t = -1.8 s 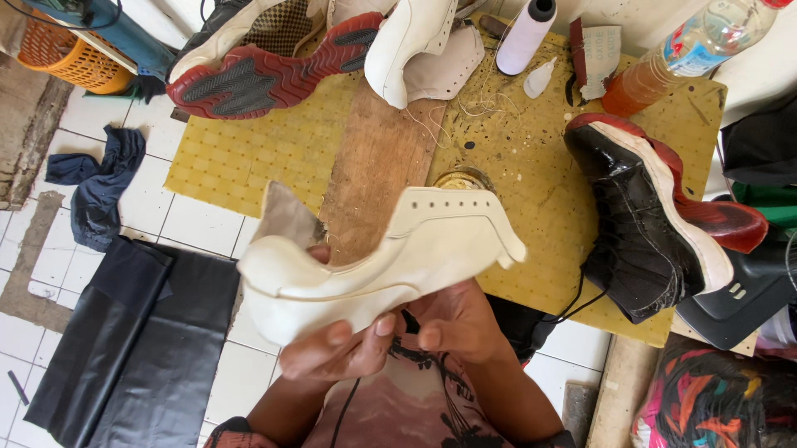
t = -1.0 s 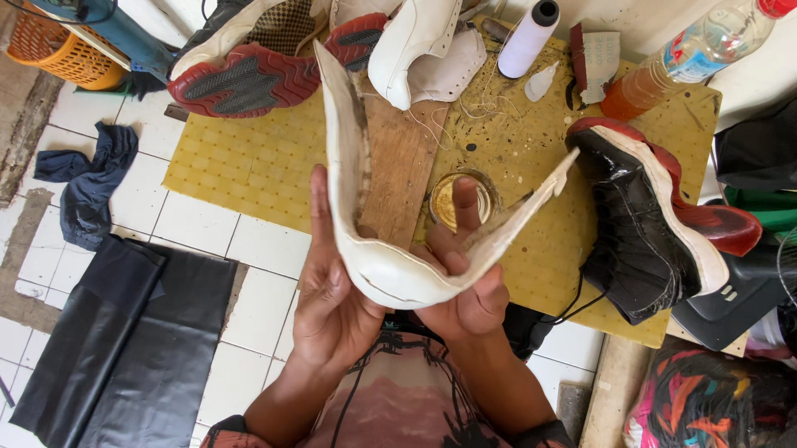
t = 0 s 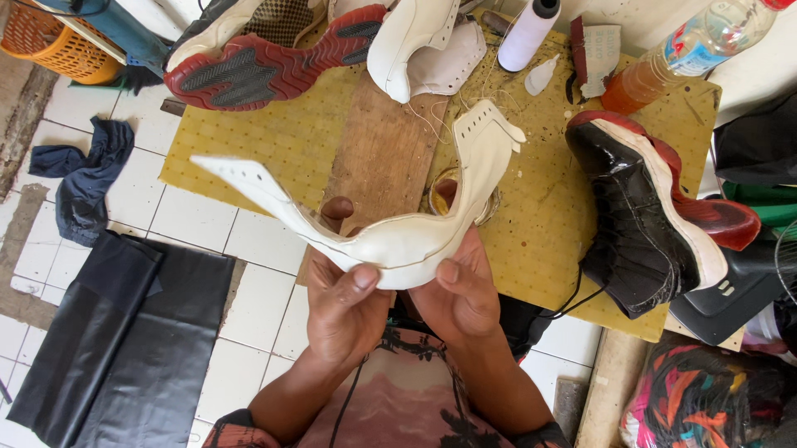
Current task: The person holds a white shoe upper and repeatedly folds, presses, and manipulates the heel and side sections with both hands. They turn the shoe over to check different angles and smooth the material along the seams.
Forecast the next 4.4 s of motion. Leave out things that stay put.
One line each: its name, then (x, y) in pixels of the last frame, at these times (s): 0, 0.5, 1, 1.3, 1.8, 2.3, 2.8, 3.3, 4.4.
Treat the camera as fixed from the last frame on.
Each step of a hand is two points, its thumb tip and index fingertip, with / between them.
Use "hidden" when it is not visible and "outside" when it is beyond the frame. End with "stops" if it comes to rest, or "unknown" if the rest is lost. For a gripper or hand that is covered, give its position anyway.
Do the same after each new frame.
white leather shoe upper: (396, 246) (398, 241) (439, 245) (429, 222) (367, 173) (334, 165) (344, 170) stops
left hand: (372, 276)/(348, 208) (403, 276)/(358, 208) (401, 338)/(405, 316) (401, 348)/(337, 267) (412, 303)/(346, 246) (396, 302)/(318, 264) (396, 303)/(323, 283) (403, 303)/(339, 283) (401, 291)/(401, 297)
right hand: (436, 278)/(433, 196) (427, 267)/(433, 202) (489, 249)/(471, 189) (463, 250)/(446, 175) (433, 261)/(427, 185) (429, 264)/(424, 217) (421, 285)/(426, 237) (433, 279)/(449, 243) (432, 277)/(456, 234)

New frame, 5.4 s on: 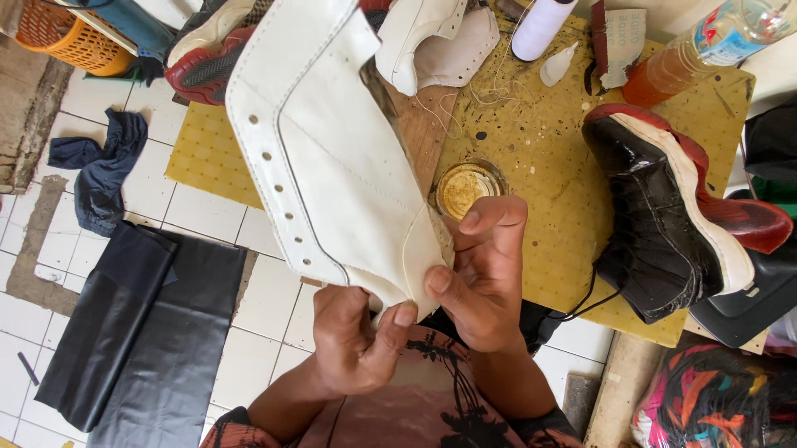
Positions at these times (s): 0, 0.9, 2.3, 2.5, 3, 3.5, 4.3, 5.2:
white leather shoe upper: (349, 180) (355, 188) (352, 189) (354, 193) (336, 204) (344, 206) (327, 207) (343, 201)
left hand: (406, 310)/(382, 310) (416, 326)/(418, 291) (419, 303)/(409, 314) (418, 303)/(414, 289) (422, 323)/(420, 315) (414, 314)/(412, 313) (399, 310)/(401, 304) (383, 283)/(381, 300)
right hand: (434, 275)/(470, 239) (440, 284)/(478, 257) (438, 257)/(471, 233) (434, 271)/(474, 244) (441, 261)/(478, 249) (442, 256)/(474, 248) (433, 258)/(468, 255) (439, 259)/(466, 257)

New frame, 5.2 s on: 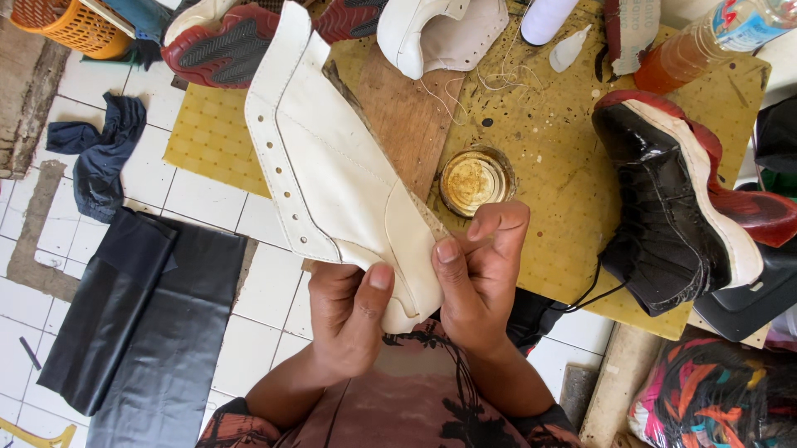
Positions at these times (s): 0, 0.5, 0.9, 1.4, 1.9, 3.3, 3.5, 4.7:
white leather shoe upper: (346, 187) (353, 187) (369, 209) (364, 165) (368, 184) (371, 198) stops
white leather shoe upper: (433, 31) (433, 31) (433, 31) (433, 31) (433, 31) (433, 31) (433, 31) (392, 65)
left hand: (387, 272)/(384, 289) (390, 272)/(393, 295) (376, 309)/(360, 305) (318, 196)/(331, 182) (339, 208)/(343, 183) (365, 214)/(363, 203) (362, 218)/(367, 202) (368, 242)/(358, 207)
right hand: (445, 247)/(473, 247) (441, 235)/(462, 222) (444, 212)/(430, 197) (426, 270)/(433, 261) (393, 232)/(381, 207) (381, 216)/(396, 219) (382, 220)/(398, 217) (415, 75)/(443, 44)

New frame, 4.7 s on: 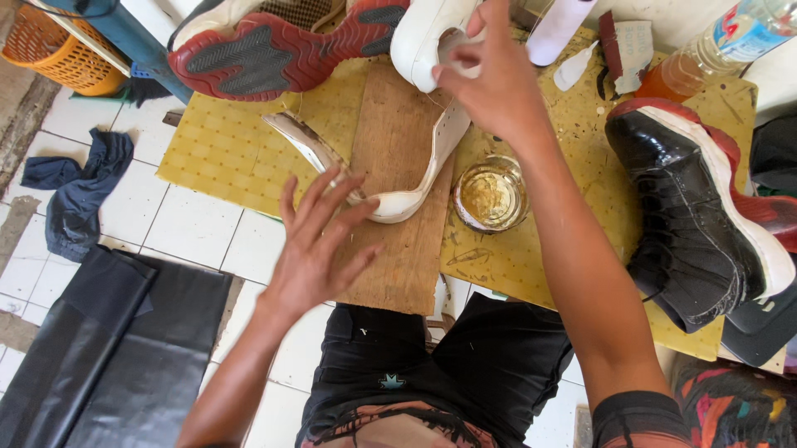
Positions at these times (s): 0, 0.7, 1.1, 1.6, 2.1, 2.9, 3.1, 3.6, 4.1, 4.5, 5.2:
white leather shoe upper: (433, 40) (508, 36) (494, 268) (483, 343) (484, 330) (486, 331) (485, 328) (488, 333) (494, 343) (500, 338) (503, 336)
left hand: (385, 251)/(377, 212) (368, 289)/(362, 268) (418, 400)/(402, 310) (468, 367)/(445, 317) (480, 361)/(465, 300) (493, 375)/(469, 307) (492, 372)/(464, 306) (490, 395)/(471, 315) (497, 422)/(466, 309) (490, 410)/(464, 323) (498, 417)/(466, 320)
right hand: (435, 78)/(465, 44) (566, 77)/outside (655, 323)/(667, 251) (545, 374)/(583, 335) (521, 374)/(564, 355) (515, 379)/(562, 347) (512, 380)/(568, 351) (515, 394)/(565, 339) (530, 379)/(570, 307) (527, 372)/(581, 322) (530, 384)/(590, 339)

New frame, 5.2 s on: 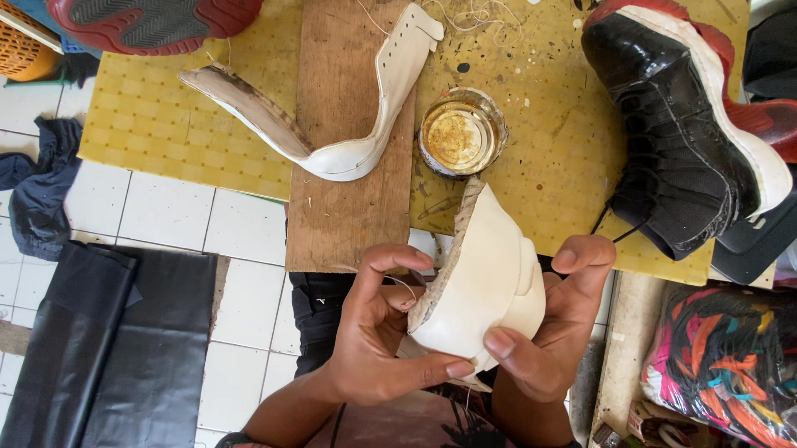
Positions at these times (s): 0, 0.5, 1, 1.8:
white leather shoe upper: (479, 286) (493, 295) (508, 297) (427, 287)
left hand: (467, 374)/(427, 275) (474, 380)/(431, 278) (463, 367)/(427, 275) (384, 386)/(409, 259)
right hand: (496, 337)/(562, 281) (532, 319)/(585, 259) (582, 283)/(619, 226) (437, 391)/(462, 287)

